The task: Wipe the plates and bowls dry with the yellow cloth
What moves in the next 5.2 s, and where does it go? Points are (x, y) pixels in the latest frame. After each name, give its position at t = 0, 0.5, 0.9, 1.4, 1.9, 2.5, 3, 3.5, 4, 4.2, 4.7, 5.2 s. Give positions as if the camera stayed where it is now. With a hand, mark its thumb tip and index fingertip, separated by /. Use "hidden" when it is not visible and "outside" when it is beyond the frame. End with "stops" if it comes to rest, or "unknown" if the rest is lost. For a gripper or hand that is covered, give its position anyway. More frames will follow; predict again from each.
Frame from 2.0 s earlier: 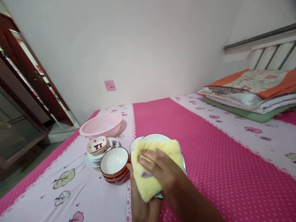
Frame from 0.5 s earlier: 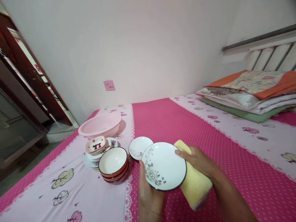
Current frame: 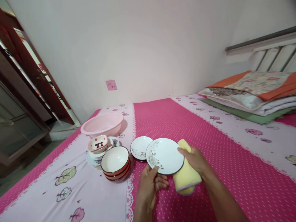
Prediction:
yellow cloth: (186, 173) (183, 166) (183, 167) (183, 167) (182, 168) (182, 169) (181, 169) (177, 170) (163, 164) (163, 165) (168, 169) (170, 173)
white floral plate with dark rim: (165, 156) (152, 151) (148, 151) (145, 148) (144, 146) stops
left hand: (161, 165)/(159, 166) (151, 162)/(149, 161) (147, 161)/(145, 159) (145, 161)/(145, 158) (142, 161)/(141, 156) (148, 159)/(150, 157) (147, 159)/(149, 156) (159, 156)/(167, 158) (156, 157)/(148, 151) (156, 157)/(150, 152) (153, 158)/(152, 151) (152, 158)/(149, 148)
right hand: (177, 148)/(179, 153) (176, 146)/(179, 151) (175, 146)/(177, 152) (174, 147)/(175, 151) (173, 148)/(175, 152) (172, 150)/(173, 153) (171, 150)/(172, 152) (172, 147)/(169, 153) (167, 157)/(165, 150) (168, 154)/(170, 153) (169, 152)/(164, 152) (168, 151)/(166, 146)

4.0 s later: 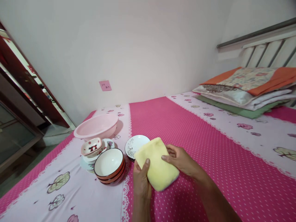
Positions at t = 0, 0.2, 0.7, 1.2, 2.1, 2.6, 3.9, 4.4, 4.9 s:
yellow cloth: (157, 165) (157, 166) (161, 170) (163, 173) (172, 155) (168, 157) (167, 159) (175, 150) (186, 140)
orange bowl with white inside: (109, 163) (109, 163) (109, 163) (109, 163) (109, 163) (110, 163) (88, 171) (144, 158) (162, 171)
left hand: (150, 157)/(143, 152) (150, 158)/(144, 152) (146, 159)/(147, 151) (146, 159)/(143, 149) (109, 161)/(106, 160) (101, 170)/(100, 171) (74, 179)/(75, 173) (144, 167)/(141, 165) (148, 162)/(152, 159)
right hand: (161, 158)/(159, 150) (161, 154)/(164, 153) (162, 152)/(158, 152) (161, 151)/(159, 146) (168, 145)/(169, 143) (164, 145)/(165, 144) (163, 147)/(163, 147) (174, 140)/(176, 140) (187, 135)/(191, 134)

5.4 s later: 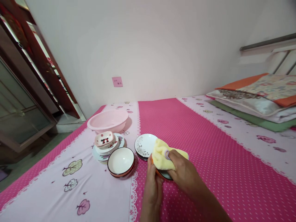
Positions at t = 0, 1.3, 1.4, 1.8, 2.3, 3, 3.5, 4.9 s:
yellow cloth: (164, 155) (164, 169) (162, 168) (181, 165) (175, 179) (178, 163) (163, 176) (163, 172)
orange bowl with white inside: (163, 170) (162, 161) (161, 161) (162, 167) (158, 161) (161, 154) (153, 159) (154, 158)
left hand: (155, 158)/(155, 149) (148, 160)/(154, 155) (146, 161)/(152, 155) (155, 159)/(158, 151) (154, 168)/(154, 149) (158, 163)/(148, 145) (145, 156)/(148, 150) (147, 155)/(150, 149)
right hand: (170, 165)/(165, 161) (161, 166)/(158, 156) (161, 168)/(154, 163) (165, 173)/(158, 175) (166, 168)/(160, 153) (165, 174)/(160, 159) (160, 187)/(150, 167) (161, 183)/(152, 161)

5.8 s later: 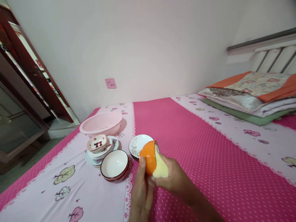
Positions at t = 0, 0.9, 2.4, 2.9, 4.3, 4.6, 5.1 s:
yellow cloth: (160, 166) (171, 165) (170, 163) (168, 159) (175, 159) (167, 166) (176, 161)
orange bowl with white inside: (149, 157) (154, 160) (154, 158) (153, 154) (156, 156) (150, 160) (156, 161)
left hand: (144, 156)/(146, 149) (154, 165)/(140, 146) (150, 162)/(145, 148) (145, 159)/(150, 150) (150, 159)/(149, 147) (139, 160)/(143, 150) (144, 161)/(146, 150)
right hand: (151, 178)/(149, 163) (161, 169)/(154, 156) (157, 174)/(154, 158) (156, 171)/(154, 155) (160, 166)/(156, 151) (152, 189)/(148, 157) (164, 168)/(156, 150)

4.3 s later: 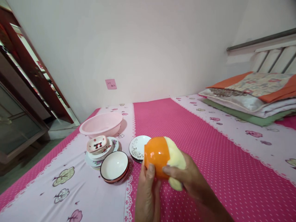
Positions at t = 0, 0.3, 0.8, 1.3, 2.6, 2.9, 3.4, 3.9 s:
yellow cloth: (176, 160) (168, 168) (177, 163) (172, 165) (174, 155) (174, 157) (170, 179) (161, 182)
orange bowl with white inside: (157, 157) (150, 162) (156, 163) (153, 162) (148, 164) (149, 166) (157, 172) hidden
left hand: (150, 161)/(149, 148) (139, 162)/(143, 152) (145, 163)/(147, 151) (143, 159)/(147, 151) (127, 161)/(136, 151) (134, 158)/(138, 156) (146, 159)/(152, 164) (154, 167)/(156, 170)
right hand: (161, 168)/(157, 152) (152, 192)/(148, 158) (165, 171)/(156, 152) (160, 183)/(154, 155) (169, 155)/(166, 144) (167, 175)/(169, 139) (169, 153)/(162, 147) (151, 182)/(146, 160)

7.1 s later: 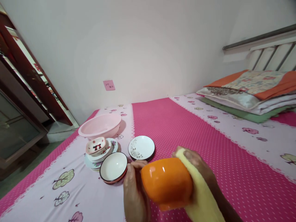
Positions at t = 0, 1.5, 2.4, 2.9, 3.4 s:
orange bowl with white inside: (166, 183) (167, 187) (148, 182) (164, 174) (169, 177)
left hand: (136, 163)/(145, 169) (148, 164)/(157, 172) (135, 170)/(141, 163) (152, 168)/(150, 162) (149, 160)/(158, 165)

